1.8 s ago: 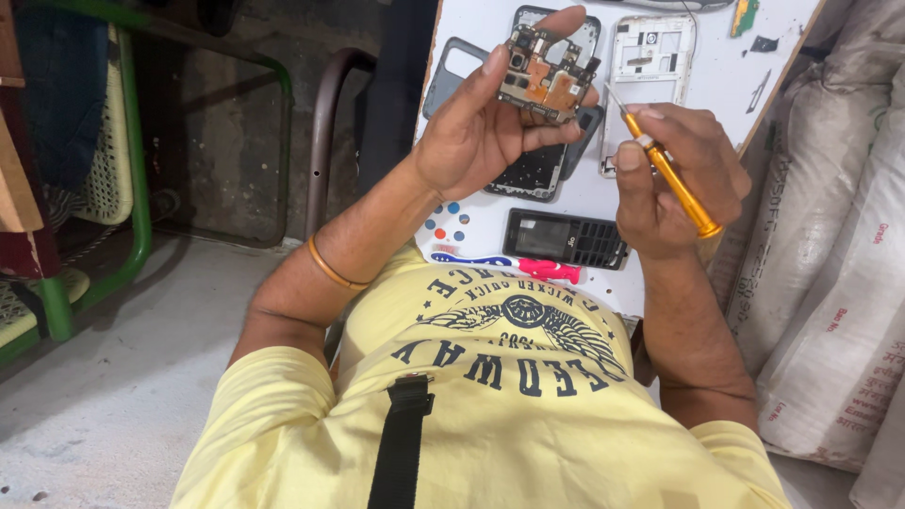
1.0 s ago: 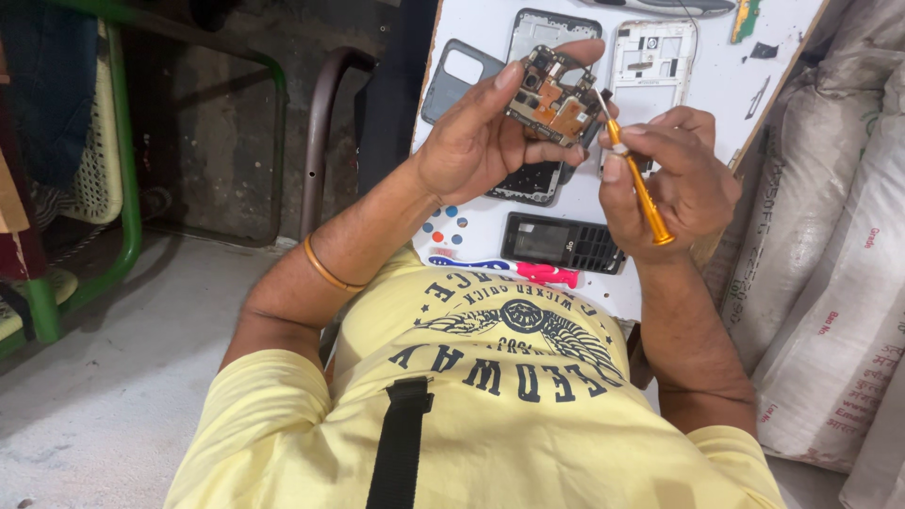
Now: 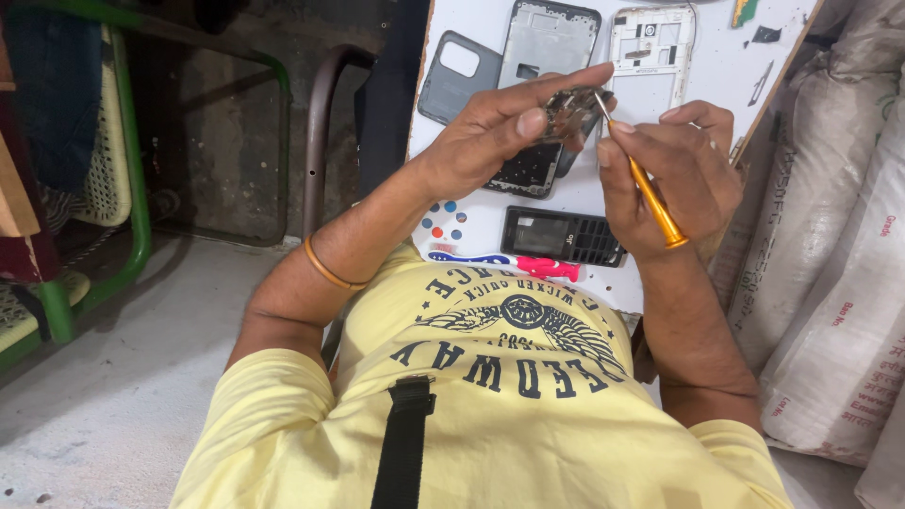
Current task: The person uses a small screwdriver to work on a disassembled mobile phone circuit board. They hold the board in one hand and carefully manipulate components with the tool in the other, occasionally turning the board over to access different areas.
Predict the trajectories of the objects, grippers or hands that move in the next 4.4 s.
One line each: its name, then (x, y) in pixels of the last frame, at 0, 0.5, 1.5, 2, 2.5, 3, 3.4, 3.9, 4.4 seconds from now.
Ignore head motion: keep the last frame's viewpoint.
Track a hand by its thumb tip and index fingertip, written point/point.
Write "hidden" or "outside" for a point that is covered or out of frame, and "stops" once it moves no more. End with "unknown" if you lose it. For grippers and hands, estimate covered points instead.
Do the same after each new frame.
phone circuit board with copper patches: (573, 110) (558, 104) (561, 171) (544, 124) (548, 113) (552, 118) (563, 140) (537, 86) (546, 89)
small gold screwdriver: (641, 174) (655, 161) (686, 202) (753, 196) (640, 171) (638, 170) (651, 192) (625, 196) (635, 137)
left hand: (535, 122)/(587, 87) (520, 88)/(583, 86) (558, 213)/(602, 147) (526, 153)/(582, 107) (495, 74)/(586, 90) (496, 87)/(589, 96) (515, 146)/(597, 115) (482, 58)/(566, 49) (491, 62)/(564, 44)
right hand: (603, 141)/(620, 132) (608, 145)/(625, 120) (655, 200)/(637, 158) (722, 191)/(708, 153) (607, 167)/(622, 130) (604, 165)/(615, 133) (607, 177)/(625, 150) (595, 187)/(607, 167) (589, 130)/(616, 97)

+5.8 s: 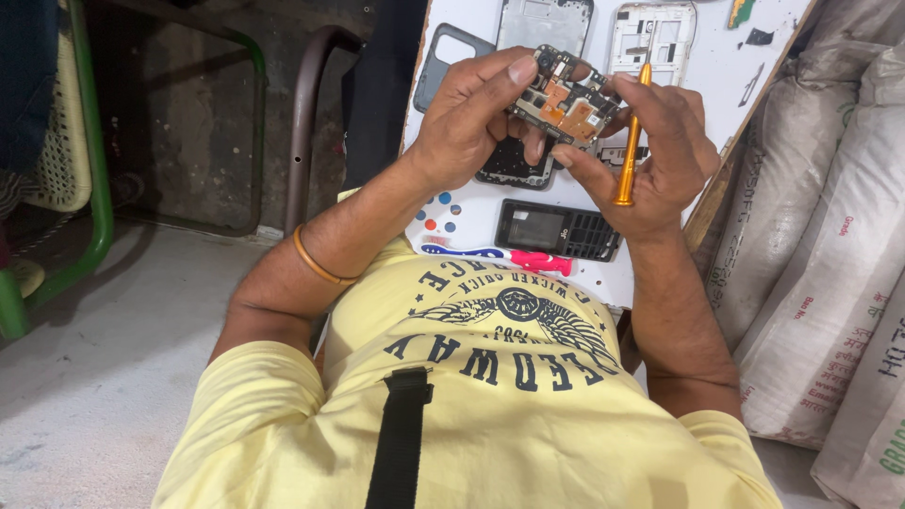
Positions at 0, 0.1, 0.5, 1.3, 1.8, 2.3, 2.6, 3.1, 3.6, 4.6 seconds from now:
phone circuit board with copper patches: (567, 98) (566, 97) (567, 96) (566, 93) (574, 87) (582, 85) (582, 82) (587, 82) (592, 92) (584, 95)
small gold screwdriver: (635, 124) (635, 124) (634, 124) (632, 117) (641, 116) (645, 117) (644, 117) (637, 132) (645, 139) (652, 137)
left hand: (518, 69)/(569, 83) (520, 67)/(569, 81) (517, 67)/(570, 75) (513, 67)/(562, 89) (505, 64)/(560, 66) (534, 90)/(550, 91) (533, 87)/(548, 86) (540, 95)/(551, 82) (541, 95)/(554, 76) (530, 80)/(535, 87)
right hand: (550, 157)/(619, 83) (550, 154)/(620, 78) (549, 151)/(619, 79) (551, 152)/(615, 78) (557, 146)/(624, 75) (559, 145)/(630, 74) (560, 141)/(631, 75) (591, 122)/(616, 111) (621, 116)/(622, 124) (633, 103)/(619, 118)

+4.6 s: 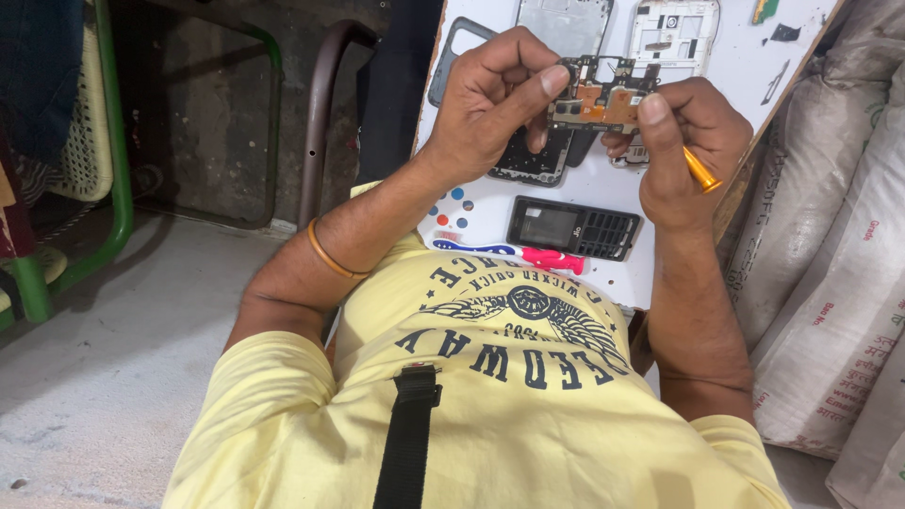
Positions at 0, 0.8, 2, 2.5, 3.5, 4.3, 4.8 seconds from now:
phone circuit board with copper patches: (605, 95) (627, 77) (590, 89) (577, 89) (608, 83) (600, 69) (598, 73)
small gold screwdriver: (673, 139) (689, 132) (652, 130) (639, 139) (677, 132) (683, 109) (681, 114)
left hand: (552, 79)/(556, 85) (574, 125)/(578, 37) (581, 110)/(582, 30) (566, 104)/(572, 33) (585, 130)/(583, 28) (574, 122)/(564, 34) (574, 122)/(567, 27)
right hand: (655, 104)/(640, 119) (679, 92)/(657, 106) (624, 113)/(634, 113) (604, 123)/(624, 119) (657, 95)/(650, 106) (653, 111)/(674, 59) (640, 126)/(671, 61)

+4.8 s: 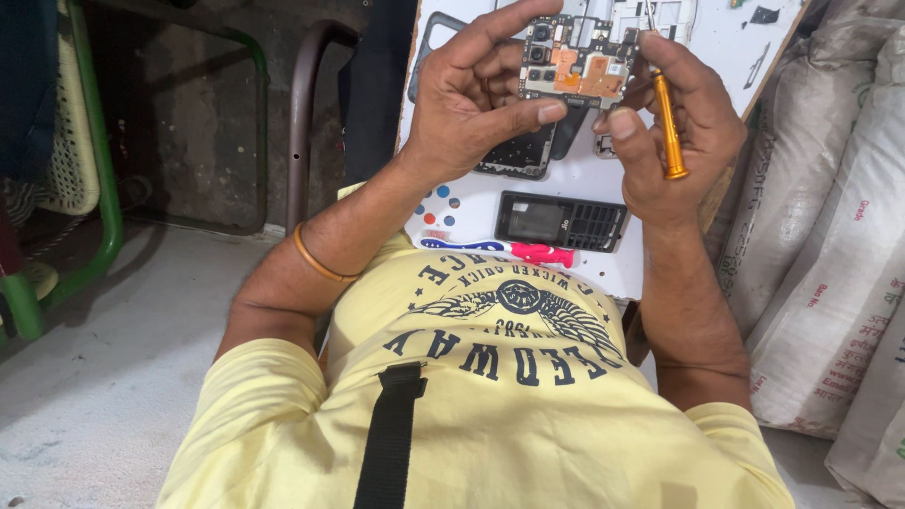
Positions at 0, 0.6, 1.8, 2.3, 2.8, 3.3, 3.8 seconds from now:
small gold screwdriver: (663, 99) (665, 97) (666, 94) (639, 135) (640, 134) (640, 115) (650, 113)
right hand: (621, 114)/(650, 45) (606, 114)/(650, 57) (597, 106)/(648, 57) (596, 135)/(612, 123) (611, 135)/(601, 126) (609, 108)/(612, 93) (623, 96)/(622, 87)

